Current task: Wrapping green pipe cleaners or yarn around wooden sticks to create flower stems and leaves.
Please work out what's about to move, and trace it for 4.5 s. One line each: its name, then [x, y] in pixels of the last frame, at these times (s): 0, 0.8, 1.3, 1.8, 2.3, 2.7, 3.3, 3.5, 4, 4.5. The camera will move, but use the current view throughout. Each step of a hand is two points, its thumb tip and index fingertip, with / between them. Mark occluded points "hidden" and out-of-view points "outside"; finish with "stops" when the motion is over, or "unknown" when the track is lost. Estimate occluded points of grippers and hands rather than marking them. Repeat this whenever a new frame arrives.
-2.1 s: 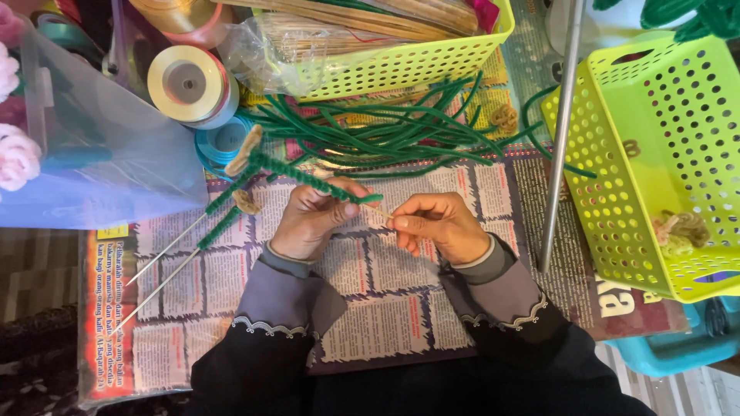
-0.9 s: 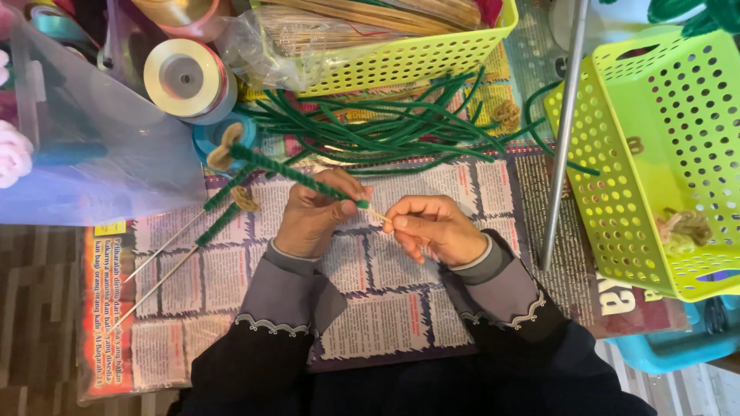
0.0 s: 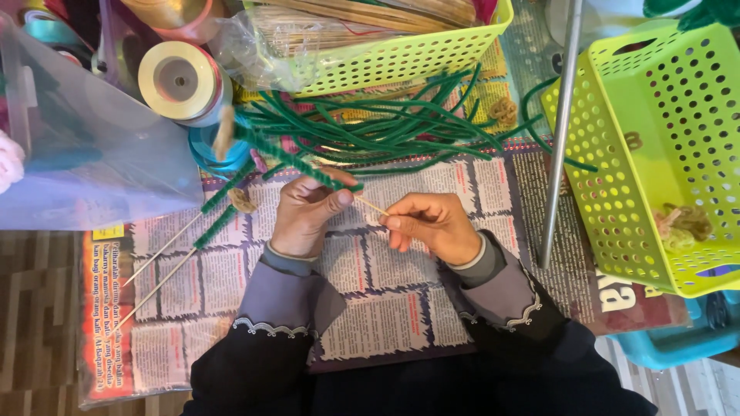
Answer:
tan flower on green-wrapped stick: [308, 170] [313, 162] [312, 170] [317, 166] [340, 152] [337, 145] [336, 148] [337, 147] [329, 152] [329, 154]
left hand: [349, 196]/[347, 183] [345, 188]/[342, 177] [350, 207]/[351, 200] [356, 197]/[352, 191] [354, 191]/[355, 181] [355, 192]/[360, 185] [352, 187]/[357, 181] [353, 188]/[354, 173] [346, 181]/[351, 178] [344, 178]/[346, 173]
right hand: [394, 222]/[386, 223] [392, 214]/[391, 209] [391, 232]/[383, 234] [384, 229]/[379, 224] [378, 222]/[371, 221] [377, 221]/[369, 223] [375, 225]/[367, 225] [376, 224]/[369, 225] [374, 228]/[367, 229] [373, 231]/[368, 231]

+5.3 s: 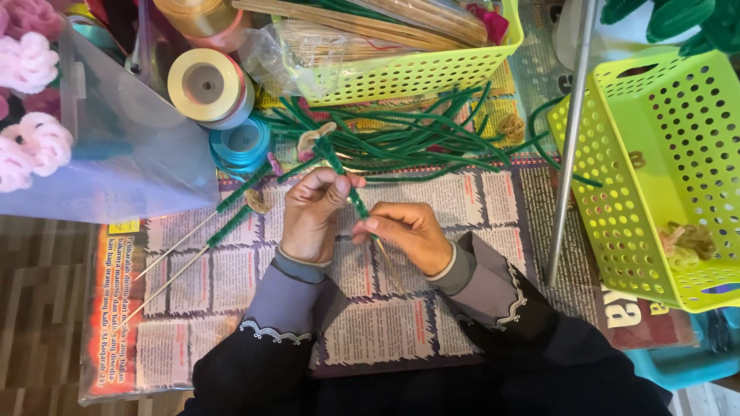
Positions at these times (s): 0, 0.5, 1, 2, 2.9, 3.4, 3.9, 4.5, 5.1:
tan flower on green-wrapped stick: [355, 201] [365, 204] [371, 205] [374, 203] [375, 211] [371, 204] [369, 200] [138, 348] [200, 251]
left hand: [342, 180]/[345, 181] [353, 185]/[358, 190] [357, 185]/[365, 191] [360, 186]/[366, 192] [361, 190]/[366, 197] [353, 186]/[361, 189] [352, 182]/[359, 183] [157, 322]/[152, 305] [317, 251]/[329, 228]
right hand: [371, 226]/[360, 232] [376, 224]/[365, 233] [383, 220]/[369, 225] [387, 215]/[371, 220] [383, 225]/[365, 231] [399, 208]/[369, 220] [384, 224]/[374, 233] [368, 243]/[357, 254] [375, 237]/[364, 250]

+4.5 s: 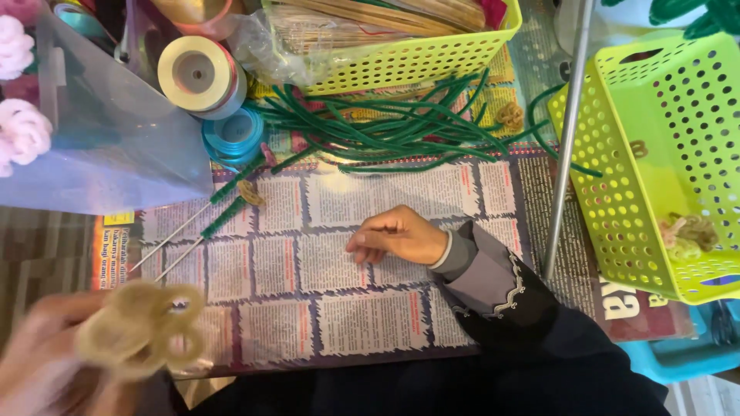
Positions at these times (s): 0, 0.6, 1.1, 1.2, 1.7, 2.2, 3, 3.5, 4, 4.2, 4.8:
tan flower on green-wrapped stick: [133, 341] [199, 247] stops
bunch of thin wooden skewers: hidden hidden hidden hidden hidden hidden hidden hidden [444, 184] [416, 252] [415, 226]
left hand: [149, 312]/[143, 295] [310, 245]/[321, 222] [370, 193]/[374, 183] [365, 193]/[372, 181] [359, 191]/[364, 179] [361, 192]/[368, 182] [360, 191]/[366, 180] [361, 189]/[365, 180] [353, 179]/[358, 173] [345, 172]/[350, 164] [347, 178]/[354, 168]
right hand: [361, 238]/[351, 249] [368, 232]/[358, 245] [401, 140]/[386, 128] [364, 115]/[349, 99] [313, 58]/[302, 54] [292, 48]/[295, 44] [312, 31]/[306, 23] outside [385, 329]/[363, 324] [330, 335]/[314, 319] [379, 234]/[368, 220]

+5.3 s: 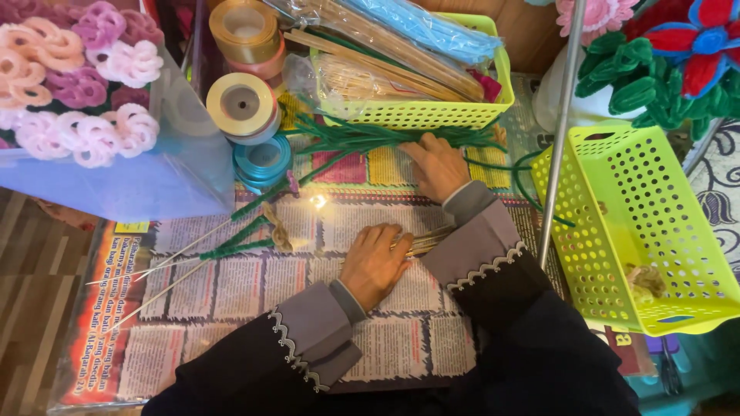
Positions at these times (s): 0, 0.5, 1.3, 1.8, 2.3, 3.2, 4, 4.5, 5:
bunch of thin wooden skewers: [410, 245] [399, 213] [395, 170] stops
tan pipe cleaner flower head: [498, 135] [498, 135] [509, 144] [468, 169] [418, 198] stops
flat wooden stick: hidden hidden hidden hidden hidden hidden hidden [561, 84] [478, 58]
left hand: [410, 264]/[411, 234] [388, 227]/[403, 207] [383, 183]/[391, 163] [402, 193]/[407, 170] [381, 195]/[395, 173] [401, 197]/[405, 171] stops
right hand: [420, 168]/[403, 148] [427, 171]/[419, 165] [520, 128]/[521, 125] [434, 188]/[430, 186] [483, 193]/[475, 180] [519, 110]/[519, 109] [498, 141]/[500, 137] [595, 81]/[587, 65] unknown

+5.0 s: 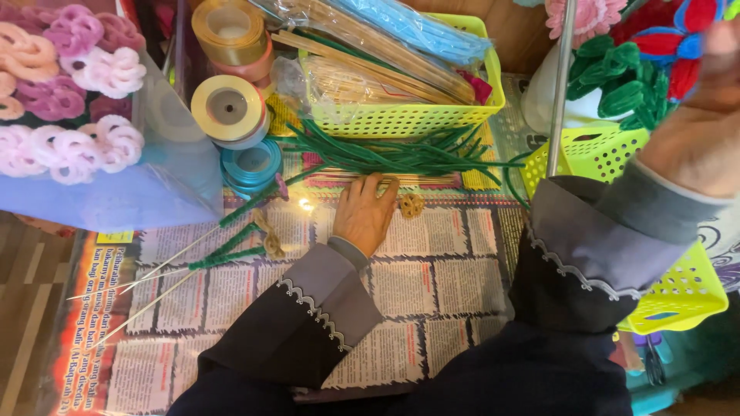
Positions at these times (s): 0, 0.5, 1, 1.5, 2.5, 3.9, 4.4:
tan pipe cleaner flower head: [410, 206] [410, 206] [410, 206] [408, 197] hidden [384, 189] [357, 172]
flat wooden stick: [469, 62] [412, 43] [402, 68] stops
single thin wooden skewer: hidden hidden hidden hidden hidden [469, 184] [418, 226]
left hand: [394, 204]/[395, 179] [396, 202]/[396, 177] [380, 195]/[387, 179] [412, 209]/[412, 181] [389, 196]/[395, 183] [387, 196]/[379, 179] [363, 182]/[371, 177]

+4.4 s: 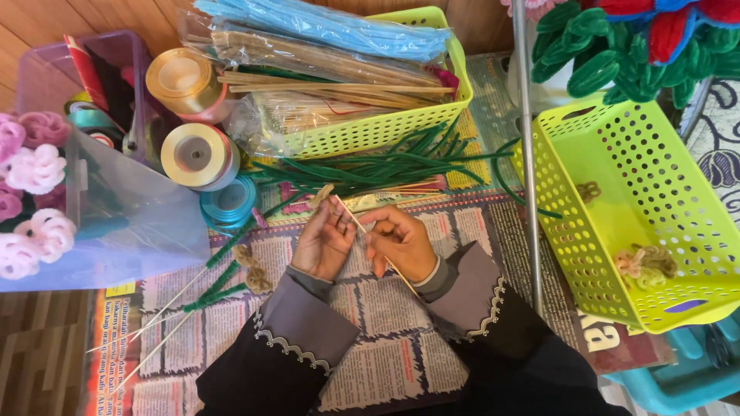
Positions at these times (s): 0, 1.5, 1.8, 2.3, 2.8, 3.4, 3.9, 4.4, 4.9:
tan pipe cleaner flower head: [321, 195] [368, 213] [369, 214] [373, 214] [374, 215] [377, 216] [380, 209] [380, 214] [373, 212]
single thin wooden skewer: [377, 246] [364, 303] [364, 304] [365, 300] [350, 308] [356, 313] [357, 306] [353, 319] [348, 306]
left hand: [324, 206]/[333, 199] [362, 226]/[368, 217] [360, 224]/[370, 219] [366, 224]/[373, 216] [364, 226]/[368, 219] [368, 230]/[372, 221] [357, 215]/[370, 215] [367, 226]/[376, 222] [364, 221]/[369, 216]
right hand: [370, 237]/[362, 221] [380, 217]/[375, 203] [380, 218]/[377, 205] [378, 220]/[381, 207] [383, 221]/[378, 209] [383, 223]/[380, 212] [382, 217]/[381, 207] [380, 221]/[379, 210] [378, 220]/[372, 208]

